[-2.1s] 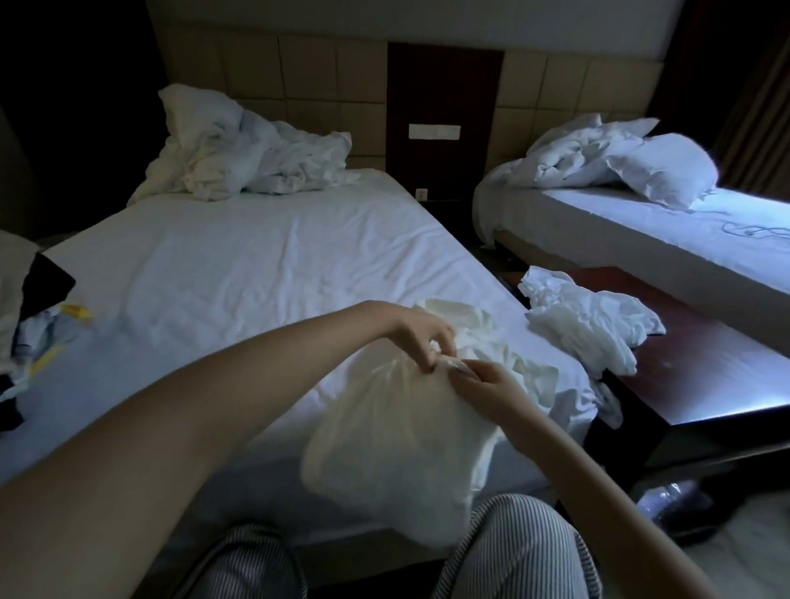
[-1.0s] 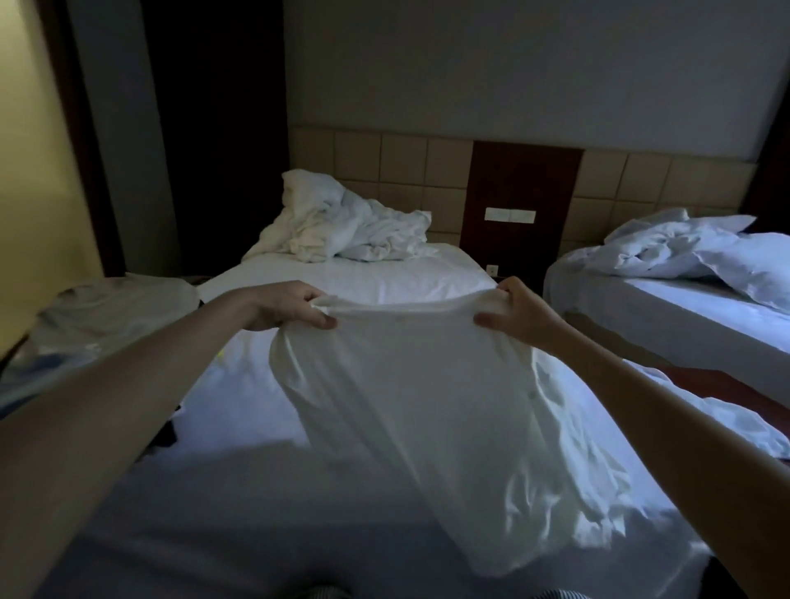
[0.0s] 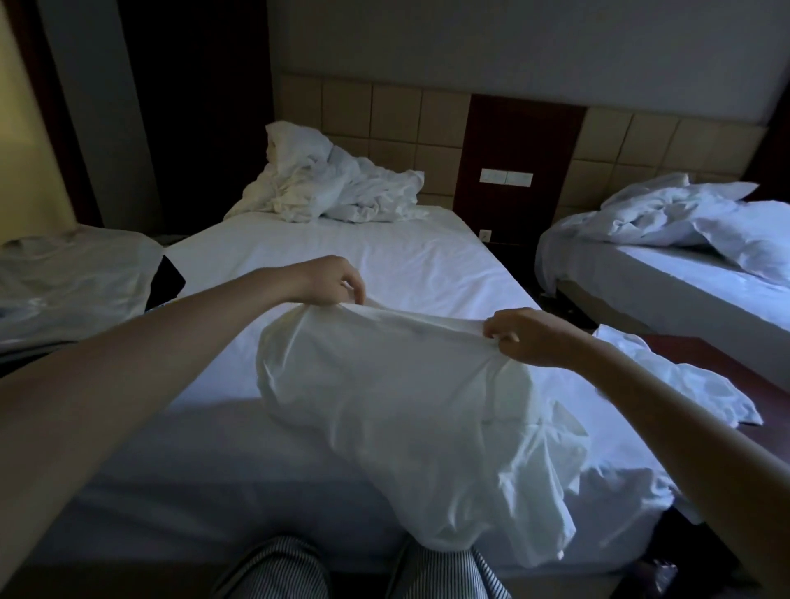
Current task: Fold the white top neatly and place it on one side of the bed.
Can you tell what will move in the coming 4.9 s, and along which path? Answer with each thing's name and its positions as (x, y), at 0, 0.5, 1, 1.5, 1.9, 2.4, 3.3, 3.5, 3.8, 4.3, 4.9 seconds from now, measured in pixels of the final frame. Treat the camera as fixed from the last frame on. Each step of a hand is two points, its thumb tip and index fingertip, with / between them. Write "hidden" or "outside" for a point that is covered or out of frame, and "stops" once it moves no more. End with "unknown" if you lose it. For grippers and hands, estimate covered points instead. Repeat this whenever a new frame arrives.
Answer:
white T-shirt: (426, 408) (437, 398) (435, 390) (459, 384) (432, 313) (346, 295) (320, 276) (328, 305) (329, 304) (327, 362) (334, 198)
left hand: (346, 295)/(360, 311) (379, 284)/(386, 270) (339, 244)/(341, 261) (345, 277)/(357, 273) (326, 250)/(308, 250) (226, 245)/(215, 221) (204, 162)/(206, 144) (193, 235)/(185, 216) (203, 251)/(199, 250) (226, 335)/(224, 325) (273, 213)/(261, 195)
right hand: (502, 336)/(486, 337) (521, 328)/(545, 329) (514, 343)/(533, 355) (517, 339)/(536, 320) (527, 223)/(543, 224) (453, 208)/(445, 210) (440, 207)/(453, 192) (455, 218)/(462, 207) (441, 258)/(440, 255) (421, 326)/(424, 316) (402, 213)/(412, 200)

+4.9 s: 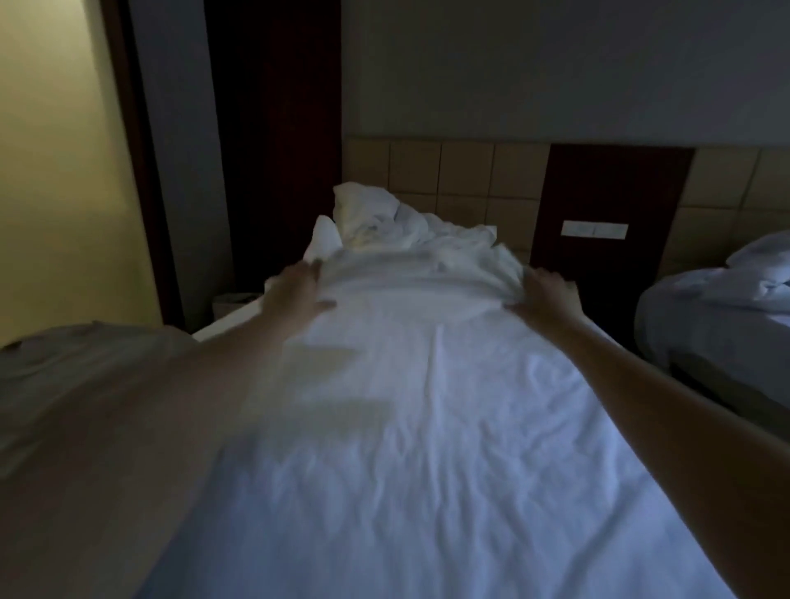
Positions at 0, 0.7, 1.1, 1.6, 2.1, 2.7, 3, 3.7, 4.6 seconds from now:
white T-shirt: (413, 278) (405, 405) (405, 452) (408, 484) (408, 535) (413, 502) (411, 504) (422, 506) (418, 531)
left hand: (333, 298)/(319, 273) (303, 459)/(302, 451) (296, 587)/(289, 536) outside outside (210, 530)/(206, 508) (249, 499)/(233, 496) (230, 491)/(199, 463) (315, 452)/(327, 472)
right hand: (510, 298)/(522, 278) (517, 486)/(510, 476) outside/(525, 556) outside outside outside outside outside outside

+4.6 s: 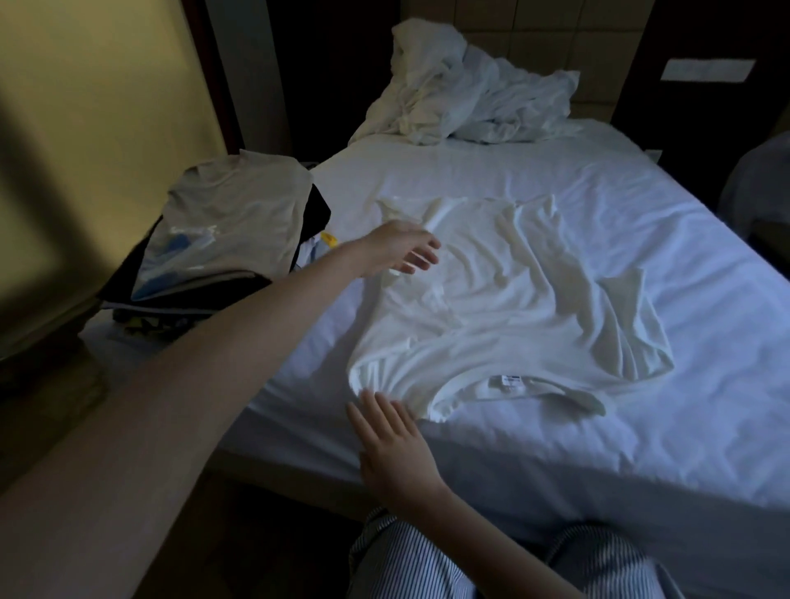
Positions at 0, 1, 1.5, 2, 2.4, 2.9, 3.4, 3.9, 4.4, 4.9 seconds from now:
white T-shirt: (494, 309) (498, 306) (489, 294) (492, 313) (497, 283) (544, 331) (508, 319) (495, 306) stops
left hand: (431, 236)/(439, 249) (507, 383)/(501, 355) (659, 309)/(643, 322) (656, 340)/(634, 319) (695, 316)/(657, 306) (734, 259)/(727, 257) (600, 287)/(591, 288) (590, 336)/(590, 308) (473, 364)/(467, 345) (411, 378)/(422, 358)
right hand: (363, 462)/(350, 410) (587, 403)/(579, 399) (675, 348)/(672, 345) (717, 374)/(710, 377) (721, 362)/(697, 366) (703, 365)/(682, 362) (671, 362)/(664, 333) (672, 392)/(634, 357) (628, 426)/(613, 369) (632, 404)/(614, 384)

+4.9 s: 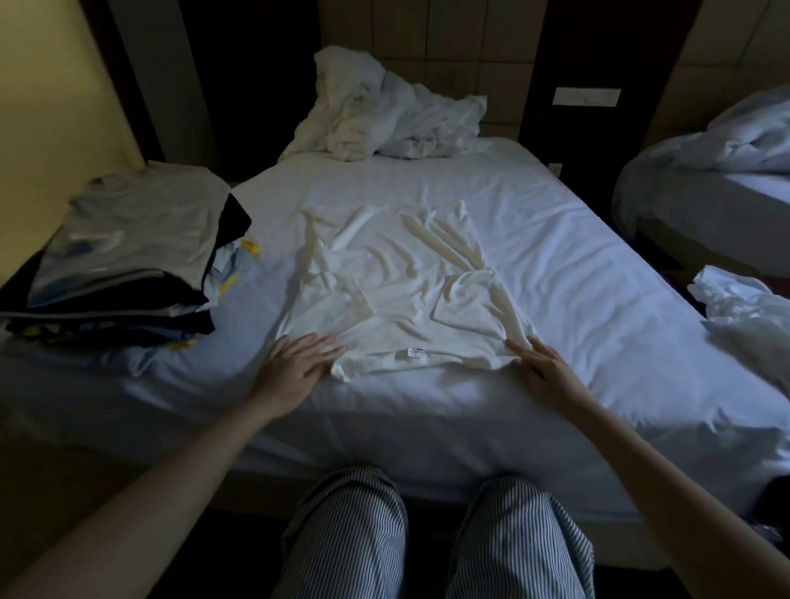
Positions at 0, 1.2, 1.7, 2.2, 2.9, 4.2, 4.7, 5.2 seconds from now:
white T-shirt: (397, 294) (387, 365) (397, 313) (393, 336) (400, 309) (399, 325) stops
left hand: (326, 358)/(340, 343) (293, 348)/(290, 335) (323, 226)/(299, 237) (308, 252)/(292, 254) (272, 268)/(279, 287) (314, 281)/(302, 266) (327, 250)/(322, 254) (371, 248)/(368, 239)
right hand: (516, 361)/(503, 347) (502, 314)/(499, 334) (477, 229)/(487, 243) (483, 256)/(492, 259) (515, 293)/(514, 312) (482, 291)/(496, 282) (479, 250)/(478, 258) (440, 243)/(443, 238)

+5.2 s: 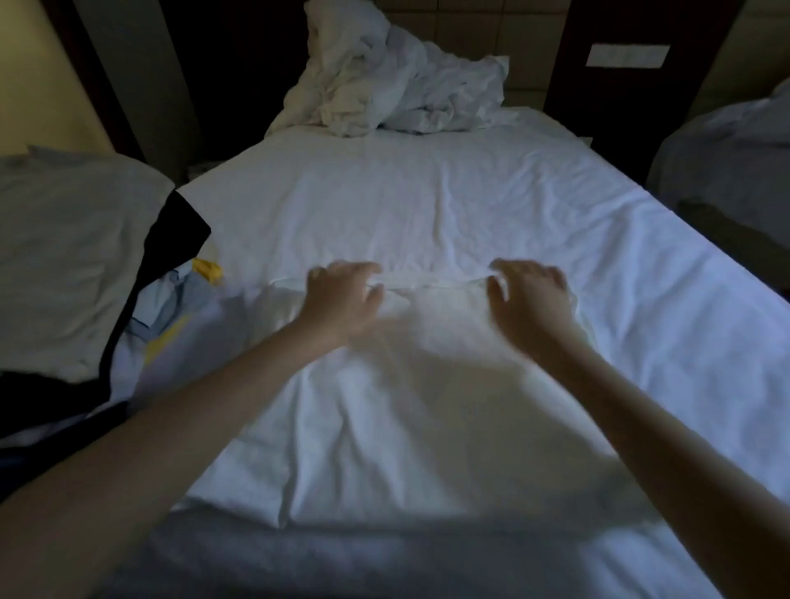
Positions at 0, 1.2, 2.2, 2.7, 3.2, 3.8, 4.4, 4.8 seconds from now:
white T-shirt: (426, 401) (451, 399) (450, 469) (430, 384) (439, 354) (415, 208) (413, 422) (408, 422)
left hand: (385, 279)/(379, 259) (450, 373)/(418, 318) (454, 458)/(444, 439) (273, 237)/(288, 244) (283, 245)/(277, 219) (241, 131)/(231, 68) (243, 443)/(239, 452) (388, 379)/(386, 349)
right hand: (492, 272)/(493, 260) (398, 469)/(400, 436) (420, 492)/(406, 516) (669, 275)/(621, 279) (651, 232)/(607, 239) (628, 246)/(628, 233) (592, 518)/(609, 570) (456, 392)/(455, 350)

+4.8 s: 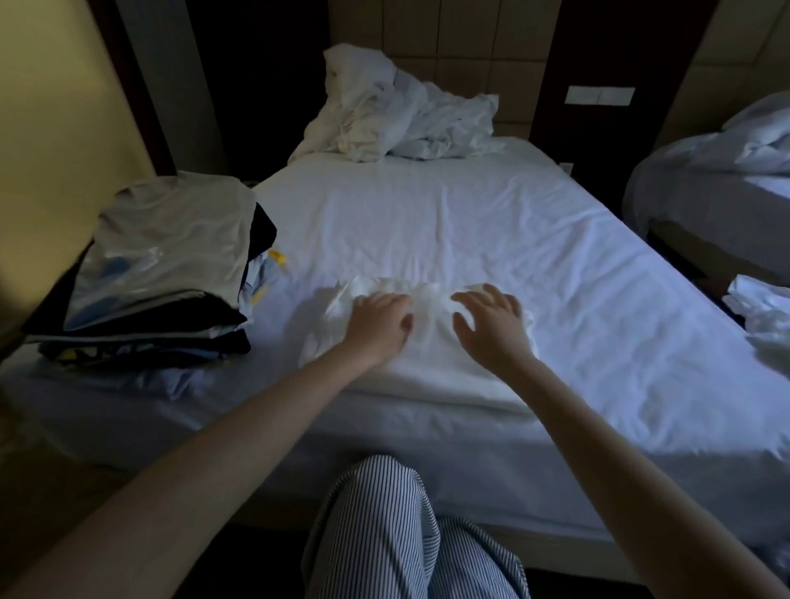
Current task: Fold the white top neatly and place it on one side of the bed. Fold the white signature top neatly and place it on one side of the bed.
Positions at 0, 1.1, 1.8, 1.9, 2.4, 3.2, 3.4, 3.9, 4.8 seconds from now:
white T-shirt: (430, 346) (430, 346) (418, 346) (420, 347) (414, 378) (399, 374) (351, 326) (168, 239) (191, 240)
left hand: (412, 311)/(409, 298) (358, 336)/(366, 316) (344, 340)/(323, 324) (344, 340)/(328, 323) (364, 291)/(359, 264) (351, 336)/(352, 331) (301, 274)/(309, 271) (122, 185)/(46, 143) (174, 228)/(164, 217)
right hand: (453, 312)/(452, 295) (471, 356)/(464, 325) (422, 310)/(437, 295) (421, 310)/(438, 299) (440, 341)/(459, 340) (422, 327)/(416, 314) (381, 281)/(373, 264) (206, 203)/(254, 184) (215, 258)/(218, 249)

